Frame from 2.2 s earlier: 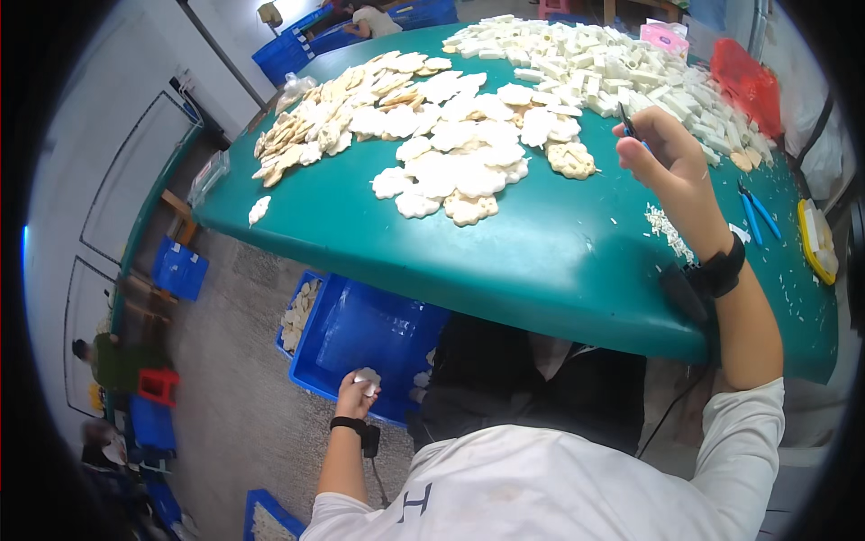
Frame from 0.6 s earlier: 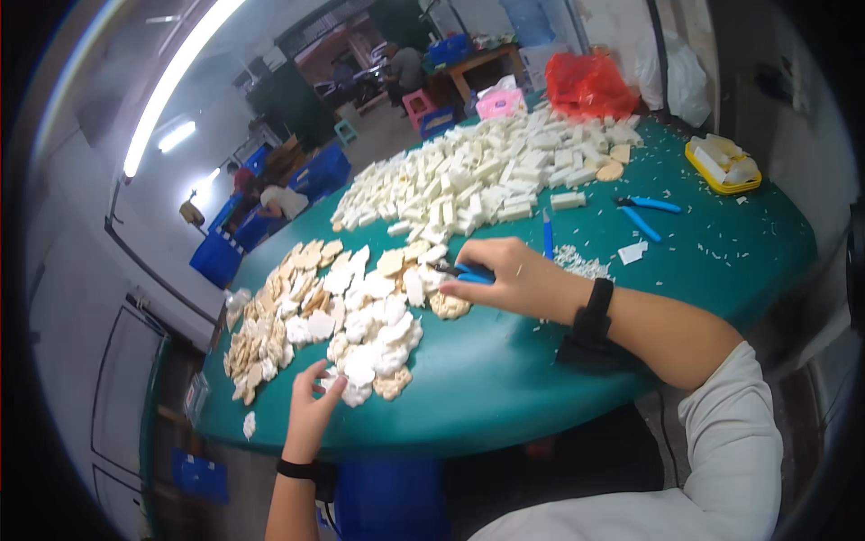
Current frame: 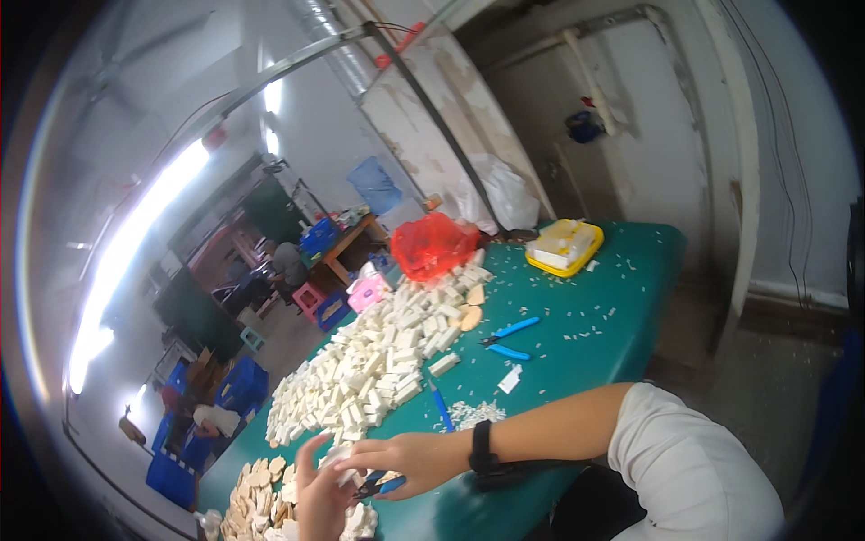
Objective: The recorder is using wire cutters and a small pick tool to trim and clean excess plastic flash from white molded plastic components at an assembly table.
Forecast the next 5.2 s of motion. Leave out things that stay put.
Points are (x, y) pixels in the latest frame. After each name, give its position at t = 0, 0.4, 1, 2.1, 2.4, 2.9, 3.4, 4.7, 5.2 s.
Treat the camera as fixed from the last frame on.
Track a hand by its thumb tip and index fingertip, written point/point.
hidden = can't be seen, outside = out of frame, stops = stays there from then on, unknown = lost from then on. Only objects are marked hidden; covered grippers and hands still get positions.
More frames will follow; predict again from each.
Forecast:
blue-handled wire cutters: (383, 486) (392, 466) (408, 444) (402, 438) (396, 433) (395, 448) stops
white flower-shaped plastic piece: (337, 461) (381, 475) (399, 479) (389, 465) (357, 462) (352, 475) (353, 462) (360, 453) (367, 453)
left hand: (340, 468)/(340, 450) (385, 474)/(399, 468) (384, 471)/(400, 483) (384, 464)/(410, 464) (366, 465)/(378, 460) (348, 471)/(364, 466) (327, 464)/(365, 450) (368, 464)/(377, 450) (368, 464)/(377, 448)
right hand: (383, 501)/(341, 471) (391, 478)/(373, 459) (402, 461)/(391, 454) (395, 449)/(385, 433) (380, 453)/(393, 437) (393, 471)/(384, 442) (393, 468)/(381, 432) (394, 463)/(384, 431) (398, 465)/(389, 434)

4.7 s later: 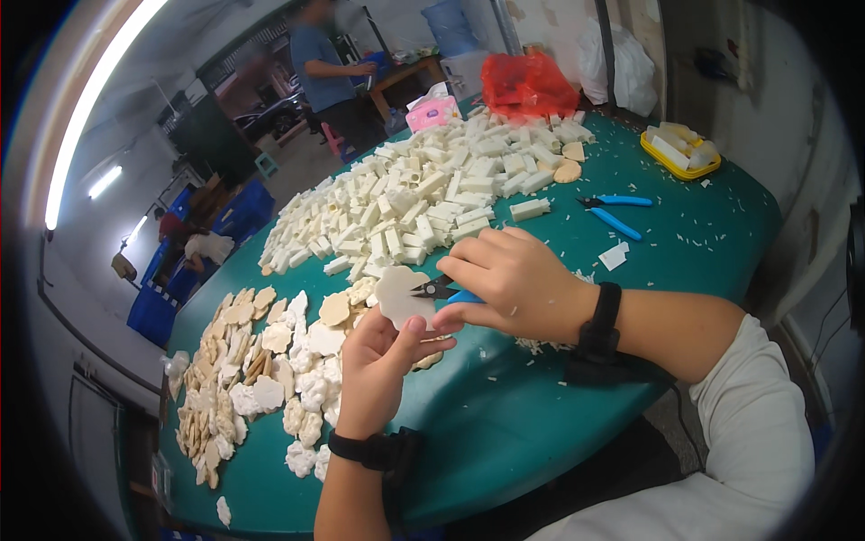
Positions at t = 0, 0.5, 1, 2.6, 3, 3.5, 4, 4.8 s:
right hand: (449, 322)/(449, 270) (452, 326)/(453, 276) (453, 323)/(454, 275) (453, 319)/(458, 279) (454, 321)/(461, 282) (451, 324)/(456, 279) (451, 325)/(457, 281) (450, 327)/(461, 284)

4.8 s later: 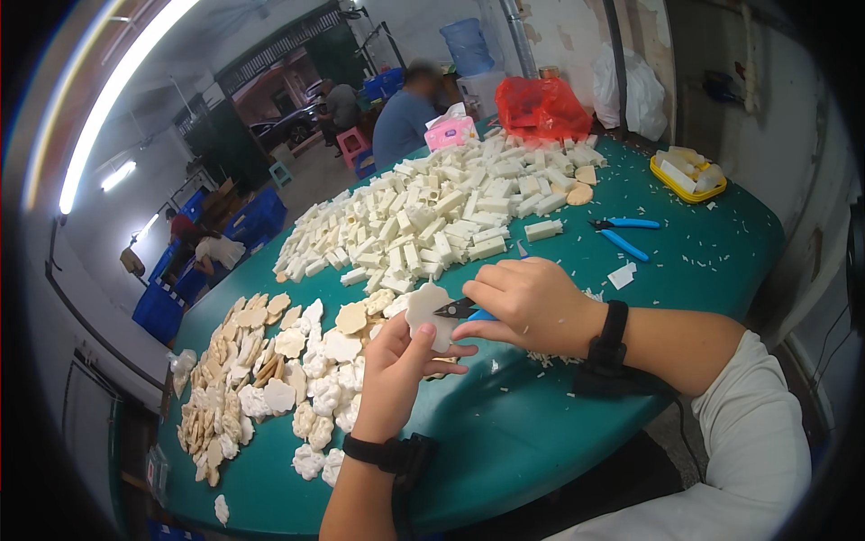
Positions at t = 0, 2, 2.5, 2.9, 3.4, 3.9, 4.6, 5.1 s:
blue-handled wire cutters: (470, 311) (473, 302) (473, 306) (472, 309) (476, 312) (474, 315) (474, 325) (473, 329)
left hand: (428, 323)/(442, 307) (411, 320)/(420, 309) (411, 316)/(419, 308) stops
right hand: (466, 337)/(477, 297) (463, 327)/(473, 286) (463, 331)/(474, 293) (463, 334)/(475, 297) (474, 329)/(479, 305) (475, 327)/(474, 304) (475, 338)/(440, 290) (471, 340)/(430, 285)

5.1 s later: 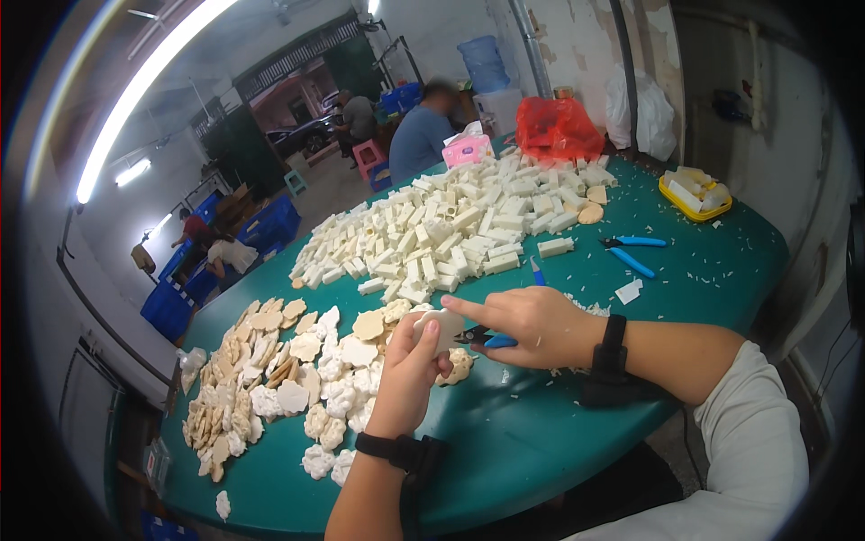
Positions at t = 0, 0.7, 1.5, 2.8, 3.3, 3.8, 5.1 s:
blue-handled wire cutters: (488, 338) (486, 343) (490, 365) (498, 366) (499, 365) hidden (493, 356)
white flower-shaped plastic piece: (439, 329) (436, 331) (448, 345) (456, 346) (453, 349) (452, 350) (441, 349)
left hand: (432, 321)/(442, 316) (421, 320)/(436, 316) (439, 327)/(451, 333) (461, 339)/(463, 343) (459, 345)/(462, 345) (456, 348)/(462, 346) (437, 347)/(439, 324)
right hand: (485, 349)/(449, 295) (482, 354)/(442, 302) (494, 379)/(457, 318) (497, 383)/(472, 324) (498, 384)/(467, 327) unknown

